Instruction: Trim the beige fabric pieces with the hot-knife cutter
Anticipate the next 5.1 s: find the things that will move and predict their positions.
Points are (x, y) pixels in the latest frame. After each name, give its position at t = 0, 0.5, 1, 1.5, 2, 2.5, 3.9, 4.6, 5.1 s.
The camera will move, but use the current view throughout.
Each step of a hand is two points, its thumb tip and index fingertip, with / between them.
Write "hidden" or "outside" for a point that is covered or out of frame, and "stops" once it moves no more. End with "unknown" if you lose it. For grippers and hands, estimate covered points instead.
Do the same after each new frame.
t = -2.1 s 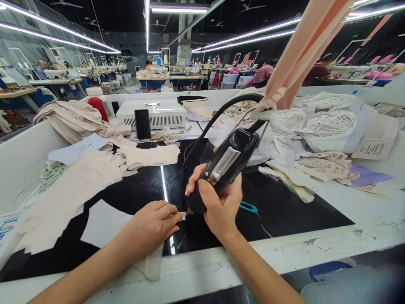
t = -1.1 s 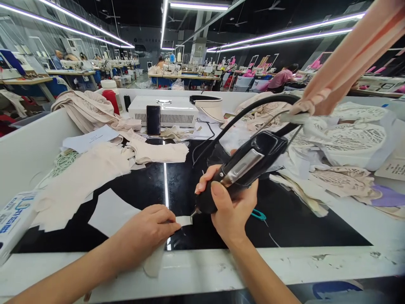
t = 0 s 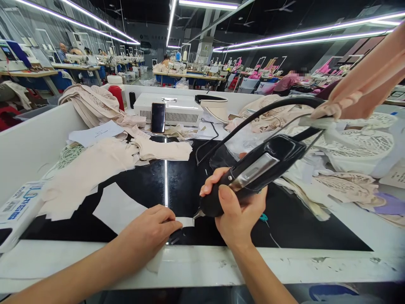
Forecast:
black hot-knife cutter: (252, 173) (236, 170) (240, 172) (249, 173) (240, 179) (251, 183) (248, 180) (235, 180) (240, 184)
left hand: (168, 228)/(183, 229) (168, 231)/(183, 229) (168, 232)/(183, 230) (168, 231)/(181, 231) (167, 231)/(181, 230) (158, 229)/(176, 227) (179, 257)/(177, 229) (173, 257)/(174, 229) (170, 256)/(170, 231)
right hand: (217, 182)/(234, 172) (203, 177)/(219, 170) (205, 178)/(222, 172) (211, 180)/(228, 172) (208, 188)/(223, 174) (211, 190)/(229, 179) (206, 190)/(225, 177) (195, 189)/(216, 177) (196, 195)/(220, 180)

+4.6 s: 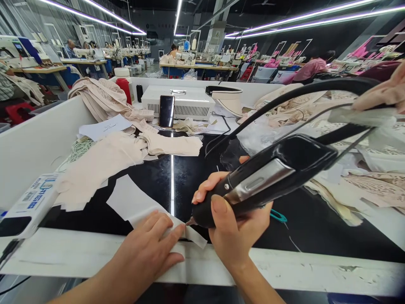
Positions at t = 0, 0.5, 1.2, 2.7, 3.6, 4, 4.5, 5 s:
black hot-knife cutter: (263, 179) (270, 184) (266, 176) (247, 165) (305, 197) (293, 194) stops
left hand: (183, 254)/(184, 226) (181, 253)/(180, 228) (180, 262)/(183, 232) (156, 233)/(174, 236) (178, 212)/(180, 199) (173, 212)/(172, 198) (192, 246)/(195, 243) (182, 238)/(190, 231)
right hand: (214, 188)/(236, 175) (216, 195)/(241, 179) (212, 188)/(236, 164) (206, 175)/(225, 164) (244, 207)/(257, 177) (237, 205)/(249, 177) stops

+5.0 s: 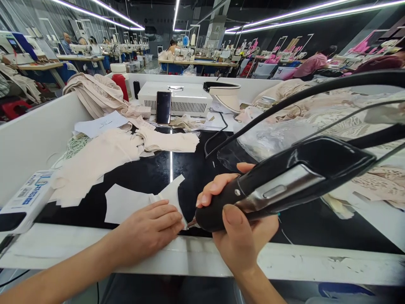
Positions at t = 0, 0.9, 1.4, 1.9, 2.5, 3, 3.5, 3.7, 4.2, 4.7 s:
black hot-knife cutter: (280, 182) (283, 178) (262, 167) (258, 162) (262, 172) (259, 170) (247, 162) (242, 158) (248, 167) (248, 168)
beige fabric piece: (146, 205) (146, 204) (146, 203) (146, 203) (149, 217) (149, 218) (149, 217) (148, 217) (152, 230) (157, 234)
left hand: (177, 231)/(184, 225) (173, 228)/(183, 224) (170, 229)/(183, 222) (170, 227)/(182, 223) (180, 254)/(184, 229) (170, 235)/(177, 219) (171, 235)/(179, 218) (171, 234)/(178, 218) (177, 233)/(178, 223) (158, 209)/(176, 212)
right hand: (223, 197)/(240, 170) (227, 192)/(243, 164) (215, 180)/(231, 155) (210, 171)/(228, 153) (211, 186)/(227, 162) (211, 181)/(229, 159) (201, 171)/(219, 153) (197, 168)/(215, 157) (200, 180)/(219, 158) (200, 181)/(220, 159)

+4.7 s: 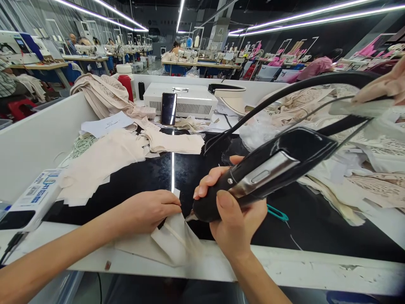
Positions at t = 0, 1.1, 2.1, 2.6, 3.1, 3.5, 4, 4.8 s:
black hot-knife cutter: (264, 173) (240, 159) (290, 153) (282, 142) (279, 139) stops
beige fabric piece: (163, 236) (165, 236) (156, 229) (154, 229) (162, 220) (147, 204) (155, 177) (167, 143)
left hand: (164, 211)/(182, 214) (156, 211)/(180, 219) (166, 199)/(170, 197) (178, 212)/(177, 218) (176, 213)/(180, 206) (157, 192)/(159, 182) (148, 155)/(140, 154) (157, 146)/(161, 148)
right hand: (213, 185)/(233, 163) (207, 171)/(225, 153) (226, 163)/(244, 156) (251, 185)/(246, 167) unknown

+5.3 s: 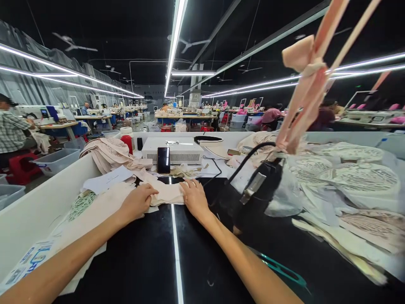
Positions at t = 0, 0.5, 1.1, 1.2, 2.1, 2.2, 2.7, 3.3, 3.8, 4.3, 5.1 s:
beige fabric piece: (101, 215) (101, 215) (101, 215) (101, 215) (101, 215) (101, 215) (101, 215) (94, 230) (92, 230) (92, 229) (106, 232)
left hand: (149, 195)/(159, 195) (165, 196)/(164, 188) (154, 188)/(154, 179) (147, 186)/(146, 177) (130, 201)/(127, 195) (130, 201)/(127, 196) (131, 203)/(128, 200) (130, 208)/(128, 214) (127, 206)/(130, 210) (131, 197)/(131, 195) (142, 201)/(144, 199)
right hand: (178, 193)/(179, 184) (166, 203)/(166, 194) (178, 214)/(165, 203) (179, 220)/(162, 210) (180, 274)/(158, 269) (184, 279)/(161, 271) (186, 284)/(163, 274) (186, 287)/(162, 277) (184, 288)/(161, 280) (184, 282)/(164, 276) (185, 276)/(167, 273)

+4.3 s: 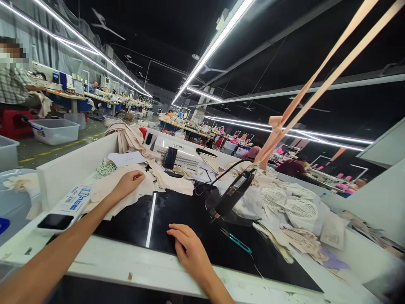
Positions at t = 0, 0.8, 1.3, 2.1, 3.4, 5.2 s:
black hot-knife cutter: (234, 193) (234, 193) (234, 193) (234, 193) (234, 193) (243, 193)
beige fabric piece: (121, 188) (133, 192) (135, 194) (141, 202) (157, 216) (165, 236)
left hand: (147, 176)/(145, 175) (156, 181)/(156, 181) (158, 181)/(158, 180) (164, 185)/(157, 194) (167, 199)/(157, 211) (175, 237)/(180, 235)
right hand: (179, 240)/(165, 234) (180, 236)/(167, 233) (181, 235)/(168, 232) (176, 229)/(172, 222) (167, 227)/(165, 238) (231, 214)/(237, 199)

